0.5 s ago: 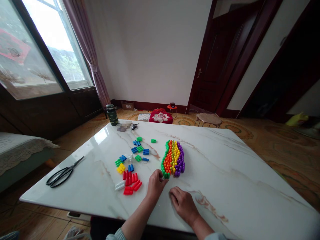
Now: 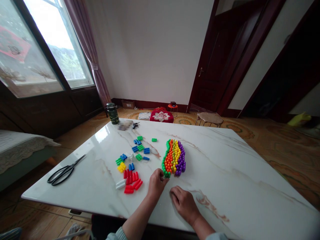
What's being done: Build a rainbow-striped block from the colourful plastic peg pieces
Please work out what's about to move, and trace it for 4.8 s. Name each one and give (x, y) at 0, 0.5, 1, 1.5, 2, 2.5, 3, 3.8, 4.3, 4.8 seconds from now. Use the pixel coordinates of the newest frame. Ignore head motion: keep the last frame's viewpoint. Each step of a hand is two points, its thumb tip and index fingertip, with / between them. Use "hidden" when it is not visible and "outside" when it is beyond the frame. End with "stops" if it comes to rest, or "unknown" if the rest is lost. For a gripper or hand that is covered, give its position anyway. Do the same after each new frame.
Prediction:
green peg piece: (139, 157) (139, 157) (139, 157) (153, 167) (171, 188) (175, 178) (173, 175) stops
left hand: (166, 179)/(163, 177) (165, 176)/(162, 177) (139, 160)/(142, 156) (152, 169)/(156, 167) (168, 191)/(171, 187) (167, 188)/(168, 182) (167, 187)/(168, 186) (165, 185)/(168, 185) (144, 157)/(147, 154) (136, 151)/(137, 145)
right hand: (174, 194)/(171, 195) (174, 193)/(171, 195) (174, 194)/(171, 195) (174, 195)/(171, 196) (175, 192)/(171, 189) (179, 181)/(176, 178) (178, 183)/(175, 181) (173, 189)/(172, 193) stops

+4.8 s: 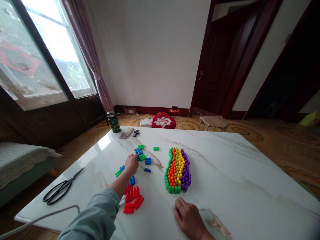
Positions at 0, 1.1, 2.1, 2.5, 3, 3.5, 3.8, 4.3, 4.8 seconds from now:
green peg piece: (142, 157) (152, 164) (164, 159) (167, 159) (170, 156) stops
green peg piece: (141, 147) (141, 147) (141, 147) (141, 147) (141, 147) (141, 147) (142, 146) (153, 146) (153, 162)
green peg piece: (156, 149) (156, 149) (156, 149) (156, 149) (156, 149) (156, 149) (156, 149) (158, 148) (158, 162)
blue peg piece: (138, 158) (143, 173) stops
blue peg piece: (148, 161) (148, 161) (148, 161) (148, 161) (148, 161) (154, 171) (151, 176) stops
left hand: (136, 161)/(138, 155) (148, 167)/(153, 162) (159, 158)/(165, 154) (164, 163)/(168, 155) (164, 160)/(169, 150) (155, 173)/(156, 169) (148, 152)/(145, 144) (163, 151)/(160, 146) (152, 167)/(155, 161)

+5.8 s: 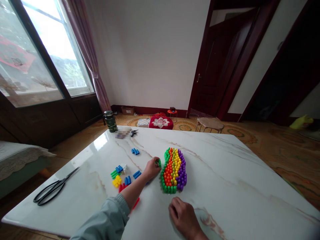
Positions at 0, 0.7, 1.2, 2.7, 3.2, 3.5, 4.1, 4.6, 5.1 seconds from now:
green peg piece: (158, 163) (165, 158) (165, 158) hidden hidden hidden hidden hidden hidden
green peg piece: hidden hidden (153, 160) (153, 160) (153, 160) (153, 160) (155, 159) (153, 164) (155, 168)
green peg piece: (114, 174) (114, 174) (115, 172) (162, 165) (163, 166) hidden hidden hidden hidden
left hand: (160, 170)/(160, 161) (159, 164)/(162, 155) (119, 172)/(116, 164) (157, 171)/(164, 161) (159, 170)/(162, 161) (149, 163)/(152, 157) (154, 161)/(157, 156) (151, 165)/(156, 163) (152, 169)/(157, 168)

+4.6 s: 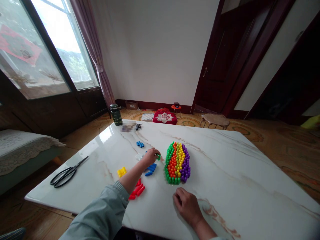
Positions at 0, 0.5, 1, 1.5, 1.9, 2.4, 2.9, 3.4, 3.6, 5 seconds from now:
green peg piece: (158, 157) (160, 160) (164, 163) stops
bunch of red peg pieces: (137, 189) (137, 189) (137, 189) (137, 189) (137, 189) (137, 189) (137, 189) (137, 189) (130, 190) (145, 176)
left hand: (156, 157)/(160, 156) (157, 161)/(162, 161) (162, 165)/(162, 164) (163, 163)/(163, 166) (158, 186)/(161, 182) (154, 195)/(158, 185) (154, 195)/(158, 185) (136, 193)/(128, 177) (135, 197)/(124, 177) (128, 181)/(129, 172)

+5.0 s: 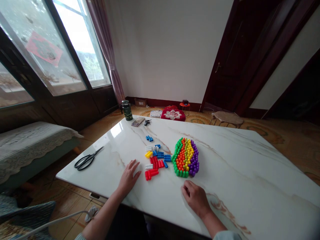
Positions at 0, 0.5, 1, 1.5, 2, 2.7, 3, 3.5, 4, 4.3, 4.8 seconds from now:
yellow peg piece: (149, 155) (152, 152) (183, 188) (183, 188) (192, 185) (190, 189) stops
left hand: (139, 170)/(140, 163) (148, 151)/(149, 151) (176, 190)/(177, 190) (176, 193)/(180, 193) (170, 180)/(173, 183) stops
right hand: (185, 186)/(185, 191) (185, 186)/(185, 190) (181, 187)/(182, 187) (184, 191)/(182, 181) (195, 189)/(191, 178) (196, 171)/(195, 167) (194, 167)/(193, 167) (196, 167)/(196, 169) (192, 172)/(191, 170) (197, 174)/(196, 173) (192, 197)/(186, 185)

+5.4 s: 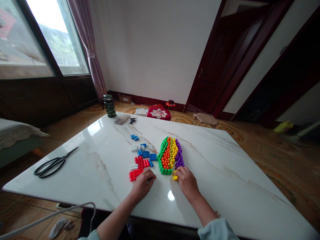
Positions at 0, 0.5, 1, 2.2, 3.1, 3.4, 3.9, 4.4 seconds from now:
yellow peg piece: (175, 175) (175, 172) (174, 169) (173, 165) stops
left hand: (154, 178)/(156, 181) (154, 178)/(156, 180) (154, 178)/(156, 180) (154, 178)/(156, 180) (154, 178)/(156, 180) (154, 178)/(156, 180) (153, 178)/(156, 180) outside
right hand: (179, 175)/(174, 175) (177, 182)/(173, 182) (176, 182)/(171, 176) (181, 177)/(185, 165) (179, 171)/(182, 162) (178, 171)/(181, 162) (181, 193)/(179, 188) (189, 208)/(183, 193)

